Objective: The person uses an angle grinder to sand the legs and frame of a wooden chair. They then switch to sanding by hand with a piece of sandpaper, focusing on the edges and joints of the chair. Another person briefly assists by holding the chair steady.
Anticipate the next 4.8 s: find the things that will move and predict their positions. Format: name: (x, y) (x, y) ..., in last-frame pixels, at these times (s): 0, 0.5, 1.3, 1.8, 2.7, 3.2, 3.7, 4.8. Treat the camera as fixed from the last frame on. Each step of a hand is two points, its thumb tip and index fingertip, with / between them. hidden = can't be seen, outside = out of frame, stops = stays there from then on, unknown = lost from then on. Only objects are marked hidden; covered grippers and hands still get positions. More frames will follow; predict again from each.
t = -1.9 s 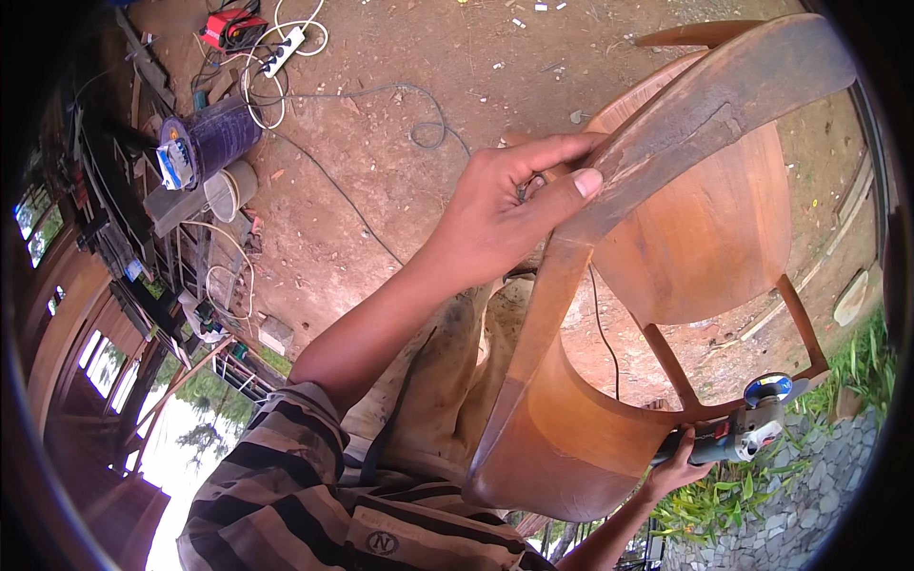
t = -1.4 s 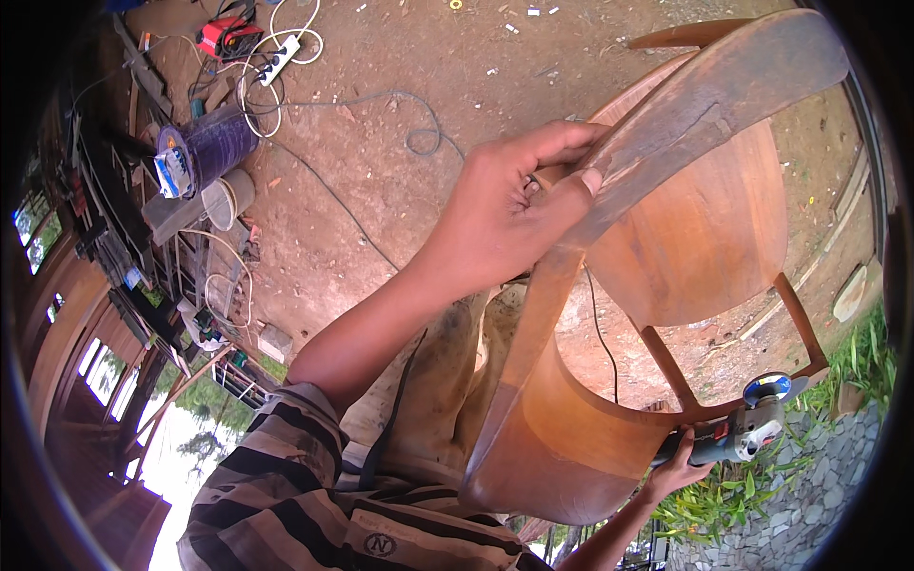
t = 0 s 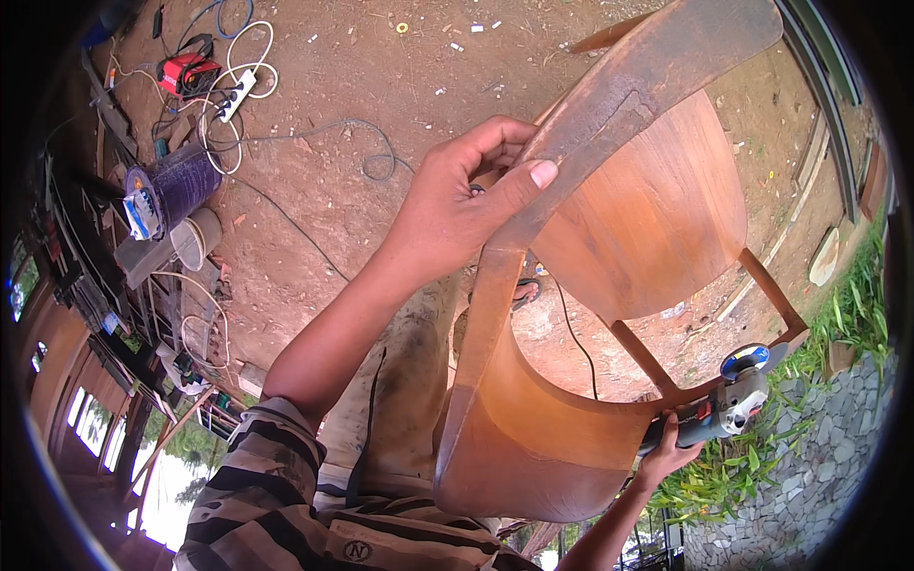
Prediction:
blue-grey corded angle grinder: (714, 414) (714, 414) (715, 413) (709, 413) (695, 394) (699, 373) stops
left hand: (553, 168)/(544, 154) (487, 241)/(491, 178) (474, 338)/(496, 223) (484, 317)/(509, 208) (607, 111)/(568, 65) (552, 55)/(500, 44) (537, 36)/outside (564, 47)/outside
right hand: (675, 416)/(698, 408) (677, 414)/(697, 404) (680, 414)/(693, 405) (675, 415)/(698, 403) (657, 402)/(685, 397) (659, 409)/(691, 394) stops

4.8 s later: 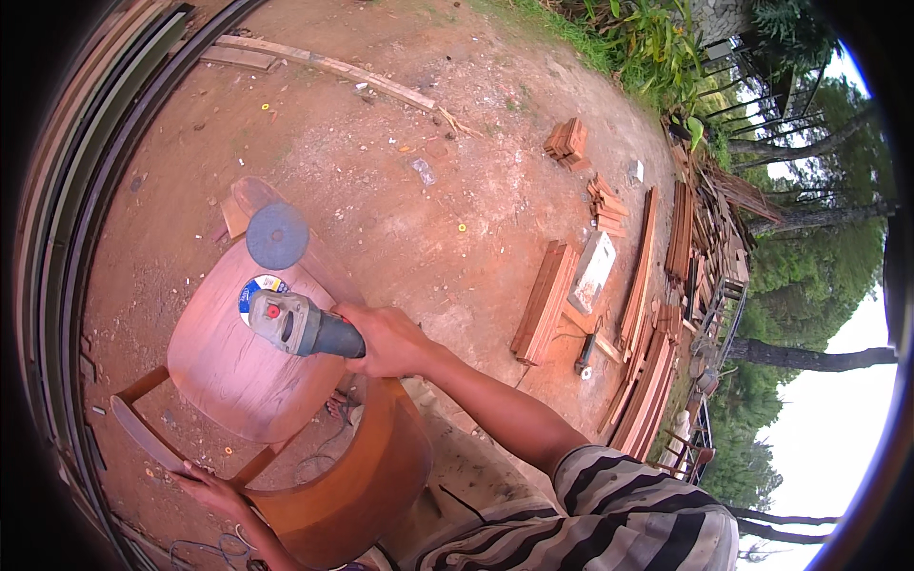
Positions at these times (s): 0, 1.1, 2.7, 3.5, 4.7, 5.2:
wooden armchair: (271, 388) (280, 402) (286, 391) (260, 363) (263, 384) (263, 384)
blue-grey corded angle grinder: (311, 328) (348, 290) (489, 299) (486, 302) (452, 379) (444, 364)
left hand: (185, 462)/(168, 470) (253, 488)/(217, 491) (393, 432)/(362, 410) (353, 313)/(339, 331) (495, 399)/(466, 397) (493, 379)/(466, 393)
right hand: (352, 360)/(337, 318) (374, 334)/(362, 297) (465, 336)/(474, 311) (482, 326)/(481, 316) (450, 383)/(445, 340) (443, 367)/(437, 330)

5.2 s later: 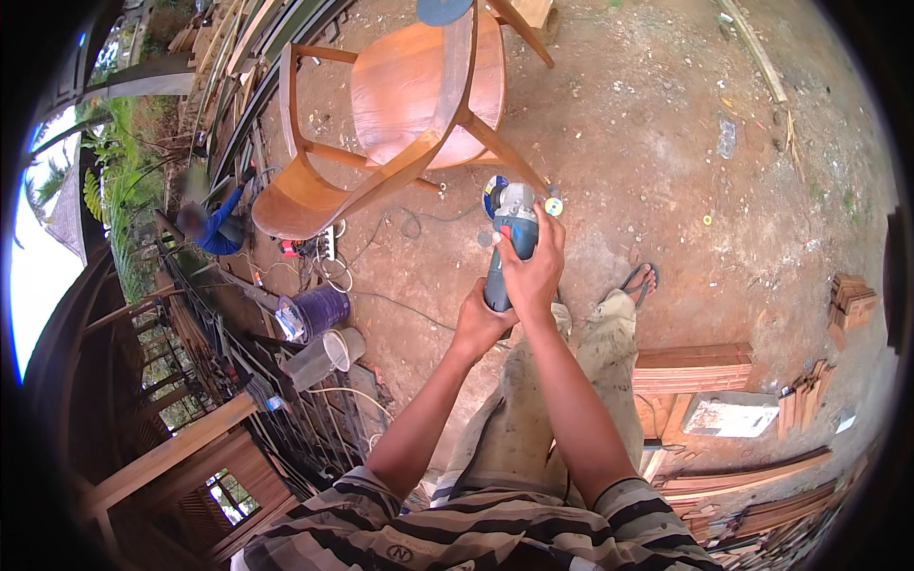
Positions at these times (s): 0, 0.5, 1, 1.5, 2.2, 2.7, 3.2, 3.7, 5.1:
blue-grey corded angle grinder: (511, 240) (555, 215) (552, 195) (551, 194) (533, 183) (504, 171) (508, 162) (510, 155) (520, 149)
left hand: (528, 310)/(504, 290) (574, 288)/(537, 266) (574, 266)/(535, 246) (572, 267)/(531, 244) (549, 254)/(516, 231) (519, 236)/(485, 217) (527, 225)/(491, 210) (542, 218)/(502, 207) (672, 349)/(632, 332)
right hand: (502, 238)/(539, 205) (548, 205)/(581, 172) (539, 185)/(588, 151) (545, 185)/(579, 151) (514, 200)/(533, 197) (486, 185)/(502, 185) (493, 174)/(503, 175) (499, 171)/(505, 166) (509, 153)/(520, 149)

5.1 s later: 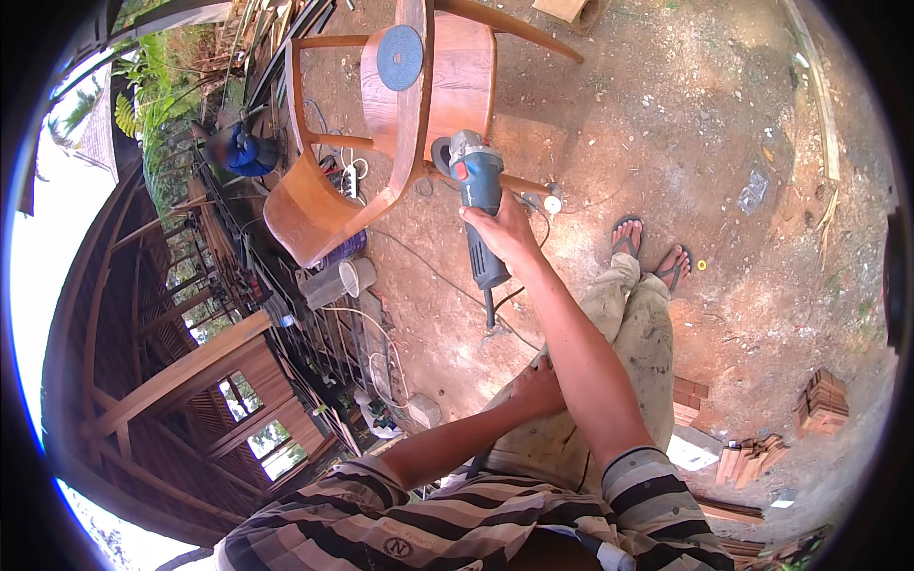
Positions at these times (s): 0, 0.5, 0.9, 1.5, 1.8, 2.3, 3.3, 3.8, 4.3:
blue-grey corded angle grinder: (480, 200) (477, 199) (478, 205) (521, 206) (547, 196) (619, 181) (783, 266) (768, 267) (769, 269)
left hand: (581, 395)/(562, 362) (576, 391)/(562, 353) (566, 390)/(556, 355) (519, 335)/(520, 325) (546, 249)/(505, 207) (614, 244)/(584, 189) (446, 159)/(443, 167) (444, 169)/(441, 169) (446, 169)/(438, 167)
right hand: (462, 210)/(485, 194) (462, 211)/(484, 201) (460, 220)/(480, 212) (501, 224)/(528, 210) (527, 234)/(560, 210) (613, 220)/(626, 200) (769, 252)/(790, 245) (752, 260)/(776, 249) (753, 262)/(774, 252)

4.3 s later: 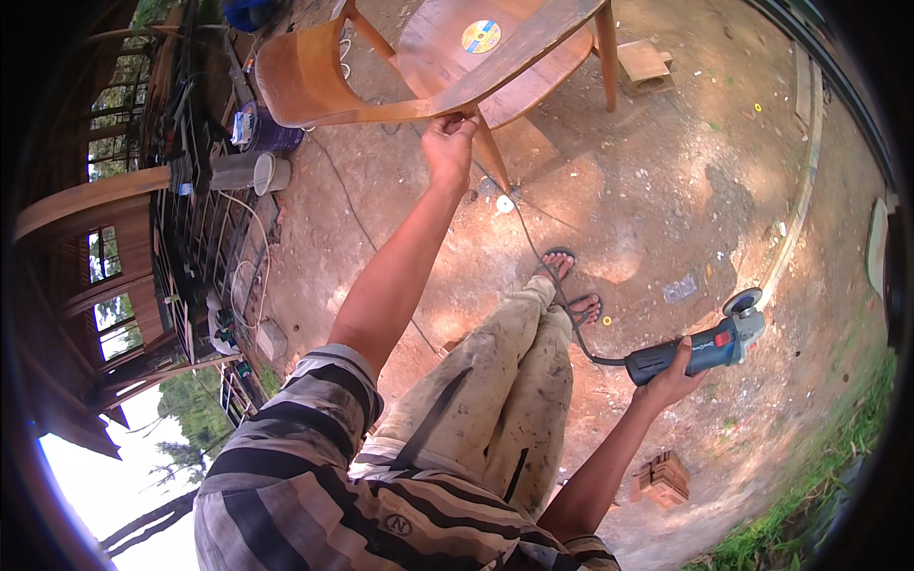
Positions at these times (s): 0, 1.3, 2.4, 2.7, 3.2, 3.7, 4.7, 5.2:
blue-grey corded angle grinder: (697, 350) (690, 332) (686, 344) (682, 348) (680, 343) (695, 333) (685, 178) (695, 195)
left hand: (472, 121)/(463, 115) (457, 121)/(459, 111) (477, 115)/(469, 107) (478, 113)/(469, 109) (471, 114)/(464, 116) (551, 38)/(538, 15) outside outside/(565, 5)
right hand: (690, 339)/(703, 340) (675, 323)/(692, 322) (671, 334)/(687, 335) (669, 337)/(685, 338) (665, 335)/(684, 336) (684, 326)/(698, 328) (681, 175)/(676, 179) (693, 191)/(682, 194)

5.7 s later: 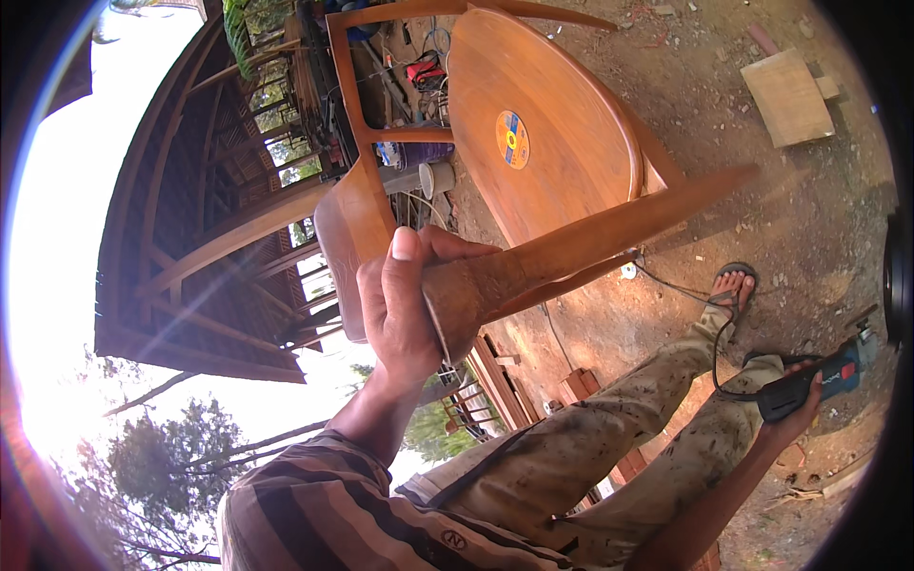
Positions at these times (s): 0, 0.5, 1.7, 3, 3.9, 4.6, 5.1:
blue-grey corded angle grinder: (817, 381) (818, 373) (818, 370) (827, 361) (850, 274) (843, 296) (842, 295)
left hand: (392, 229)/(484, 252) (408, 233)/(486, 248) (430, 248)/(481, 260) (391, 241)/(438, 251) (411, 232)/(458, 239) (392, 212)/(467, 218) (464, 176)/(505, 192)
right hand: (820, 373)/(814, 359) (820, 368)/(811, 357) (819, 362)/(809, 353) (815, 358)/(811, 352) (843, 293)/(817, 278) (812, 309)/(804, 303) (704, 427)/(730, 419)

